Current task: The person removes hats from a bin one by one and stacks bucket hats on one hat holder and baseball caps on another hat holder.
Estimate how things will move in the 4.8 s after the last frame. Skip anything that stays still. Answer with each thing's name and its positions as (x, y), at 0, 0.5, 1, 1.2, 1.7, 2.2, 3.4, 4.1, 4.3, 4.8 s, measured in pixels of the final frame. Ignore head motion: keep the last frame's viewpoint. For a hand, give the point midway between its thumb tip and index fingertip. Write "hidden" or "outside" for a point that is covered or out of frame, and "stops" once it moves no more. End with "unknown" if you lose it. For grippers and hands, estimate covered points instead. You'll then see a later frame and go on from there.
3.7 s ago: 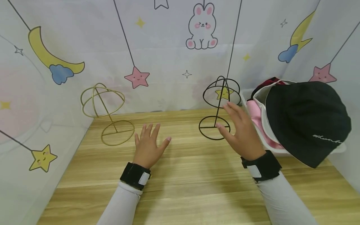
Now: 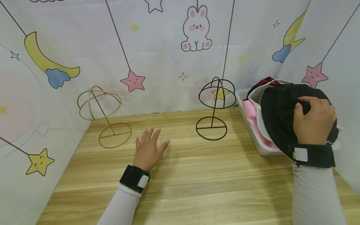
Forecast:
black bucket hat with white lettering: (300, 121) (299, 121) (297, 121) (297, 121) (294, 120) (292, 118) (279, 119) (273, 118) (267, 119) (254, 121)
right hand: (296, 100) (298, 99) (300, 97) (300, 97) (302, 95) (303, 94) (303, 93) (298, 94) (293, 96) (279, 100)

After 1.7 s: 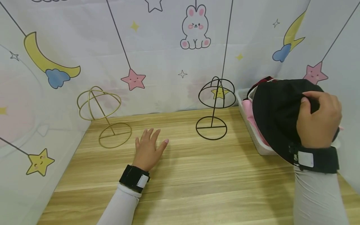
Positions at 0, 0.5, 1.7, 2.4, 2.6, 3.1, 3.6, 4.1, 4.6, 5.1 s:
black bucket hat with white lettering: (294, 119) (292, 118) (279, 119) (273, 118) (267, 118) (253, 121) (241, 124) (229, 126) (222, 127) (213, 130)
right hand: (302, 95) (303, 93) (303, 92) (298, 93) (292, 95) (278, 100) (263, 104) (245, 113) (231, 120) (218, 126)

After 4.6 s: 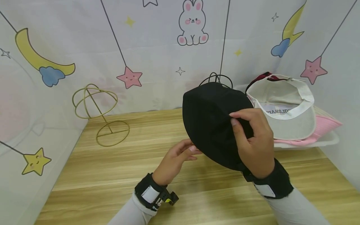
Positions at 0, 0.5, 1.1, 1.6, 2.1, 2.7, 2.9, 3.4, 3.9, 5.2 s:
black bucket hat with white lettering: (219, 124) (210, 127) (204, 128) (200, 129) (199, 130) (199, 130) (198, 130) (198, 131) (195, 132) (193, 130)
left hand: (195, 143) (185, 143) (179, 139) (174, 138) (172, 137) (172, 137) (171, 136) (171, 137) (169, 136) (165, 133)
right hand: (229, 117) (216, 124) (208, 130) (204, 134) (224, 114) (223, 109) (219, 112) (216, 117) (214, 124) (214, 127)

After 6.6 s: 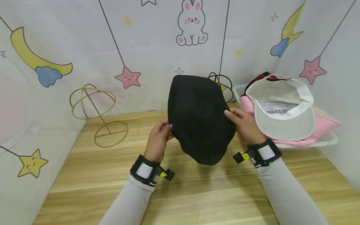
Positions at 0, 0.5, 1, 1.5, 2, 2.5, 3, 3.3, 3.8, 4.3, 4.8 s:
black bucket hat with white lettering: (201, 119) (207, 110) (210, 100) (214, 97) (215, 94) (214, 93) (215, 94) (214, 94) (216, 92) (215, 96) (213, 96)
left hand: (171, 123) (175, 113) (179, 101) (182, 94) (184, 88) (183, 88) (182, 90) (181, 90) (181, 92) (182, 93) (183, 95)
right hand: (220, 114) (226, 108) (232, 101) (237, 94) (239, 89) (238, 87) (239, 89) (239, 89) (241, 91) (239, 95) (235, 96)

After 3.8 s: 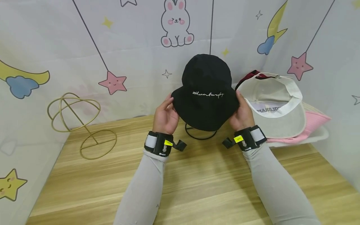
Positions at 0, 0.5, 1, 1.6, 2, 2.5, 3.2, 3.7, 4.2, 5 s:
black bucket hat with white lettering: (205, 93) (205, 97) (203, 98) (200, 98) (198, 99) (195, 101) (193, 104) stops
left hand: (169, 95) (171, 96) (172, 98) (170, 99) (168, 100) (166, 102) (164, 105) (159, 105) stops
right hand: (231, 91) (229, 95) (225, 97) (219, 99) (218, 99) (215, 104) (214, 106) (216, 106) (216, 106) (216, 109)

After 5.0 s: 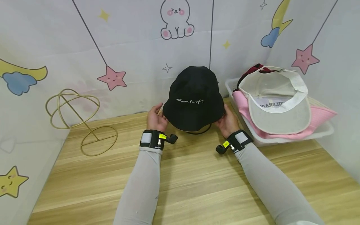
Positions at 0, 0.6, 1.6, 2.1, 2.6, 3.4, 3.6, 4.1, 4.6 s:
left hand: (159, 104) (163, 106) (165, 103) (164, 104) (160, 103) (162, 108) (162, 111) (161, 114) (158, 115)
right hand: (217, 105) (218, 104) (218, 105) (219, 106) (221, 105) (220, 108) (220, 109) stops

